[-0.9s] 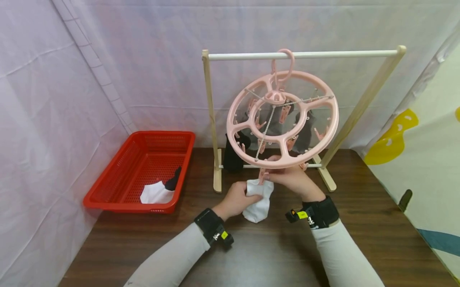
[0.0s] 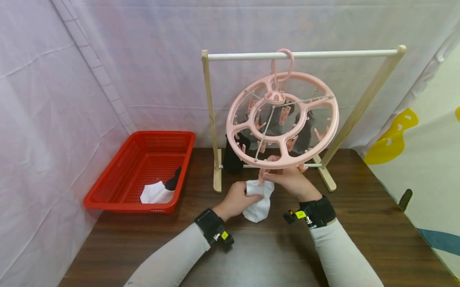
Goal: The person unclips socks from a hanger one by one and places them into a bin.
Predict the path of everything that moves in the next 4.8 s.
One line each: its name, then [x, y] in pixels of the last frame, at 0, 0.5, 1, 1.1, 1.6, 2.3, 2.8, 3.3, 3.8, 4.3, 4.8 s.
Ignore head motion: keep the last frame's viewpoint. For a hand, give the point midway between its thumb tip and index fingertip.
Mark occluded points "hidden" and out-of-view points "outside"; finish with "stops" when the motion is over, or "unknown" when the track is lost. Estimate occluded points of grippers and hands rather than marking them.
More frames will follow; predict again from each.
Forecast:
white sock: [259, 201] [258, 200] [254, 198] [250, 198] [234, 195] [210, 174] [167, 156] [160, 164] [170, 170] [166, 173] [165, 186]
left hand: [259, 193] [259, 193] [254, 194] [251, 194] [235, 189] [208, 167] [163, 149] [158, 156] [170, 165] [163, 165] [163, 162]

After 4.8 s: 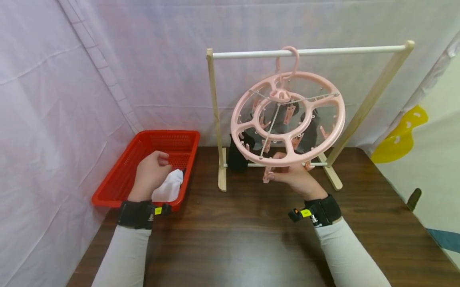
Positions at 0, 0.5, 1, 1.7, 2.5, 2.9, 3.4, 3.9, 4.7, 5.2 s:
pink round clip hanger: [286, 116] [286, 117] [286, 119] [287, 121] [287, 122] [285, 122] [283, 122] [284, 121] [278, 122] [284, 124]
left hand: [168, 161] [194, 156] [239, 148] [243, 145] [242, 147] [249, 148] [255, 150] [240, 142] [234, 140] [236, 142]
right hand: [266, 172] [267, 169] [265, 163] [263, 160] [275, 174] [279, 161] [285, 154] [295, 150] [302, 152] [288, 157]

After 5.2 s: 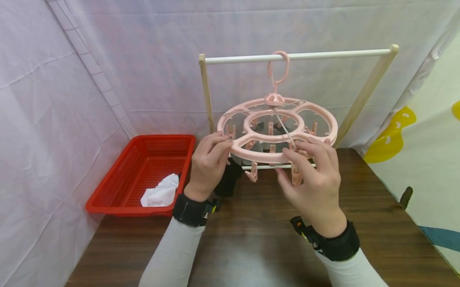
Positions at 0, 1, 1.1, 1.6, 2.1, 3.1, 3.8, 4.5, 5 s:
black sock: [229, 179] [229, 179] [229, 179] [229, 179] [229, 179] [229, 179] [229, 179] [262, 189] [264, 192]
left hand: [230, 145] [254, 157] [254, 157] [245, 150] [231, 141] [245, 148] [241, 156] [266, 178] [264, 186]
right hand: [280, 159] [269, 161] [270, 161] [279, 156] [287, 154] [274, 158] [281, 152] [279, 154] [277, 155]

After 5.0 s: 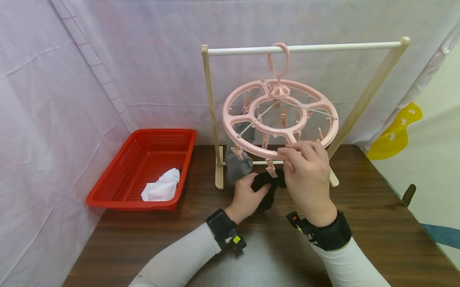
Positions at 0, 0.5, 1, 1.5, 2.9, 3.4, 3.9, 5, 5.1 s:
black sock: [267, 189] [266, 191] [265, 193] [266, 193] [266, 194] [268, 195] [262, 193] [200, 170] [191, 168]
left hand: [266, 182] [265, 184] [264, 184] [264, 185] [265, 186] [267, 187] [259, 190] [197, 156] [188, 151]
right hand: [282, 152] [279, 154] [277, 173] [278, 180] [264, 167] [266, 163] [270, 162] stops

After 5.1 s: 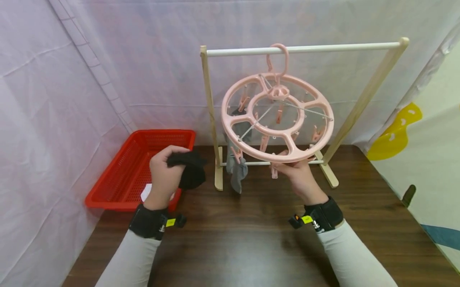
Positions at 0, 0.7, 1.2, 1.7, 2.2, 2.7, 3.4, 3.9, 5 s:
black sock: [189, 169] [165, 162] [160, 170] [168, 173] stops
left hand: [187, 152] [153, 145] [149, 149] [170, 148] [213, 157] [237, 145] [255, 153] [251, 149] [238, 142]
right hand: [271, 161] [269, 163] [268, 162] [268, 162] [264, 166] [271, 175] [282, 162] [288, 155] [297, 151]

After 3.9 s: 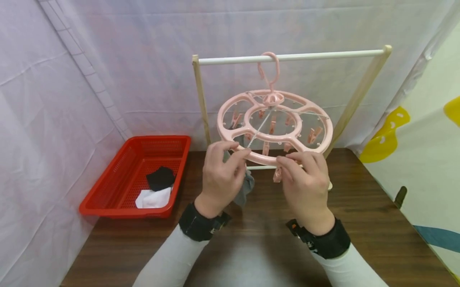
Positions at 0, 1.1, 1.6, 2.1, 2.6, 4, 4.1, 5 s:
gray sock: [246, 187] [246, 187] [246, 187] [246, 187] [246, 187] [271, 189] stops
left hand: [243, 154] [230, 146] [228, 144] [236, 147] [253, 152] [271, 182] stops
right hand: [278, 159] [287, 155] [287, 154] [280, 157] [287, 154] [285, 154] [285, 154] [275, 180]

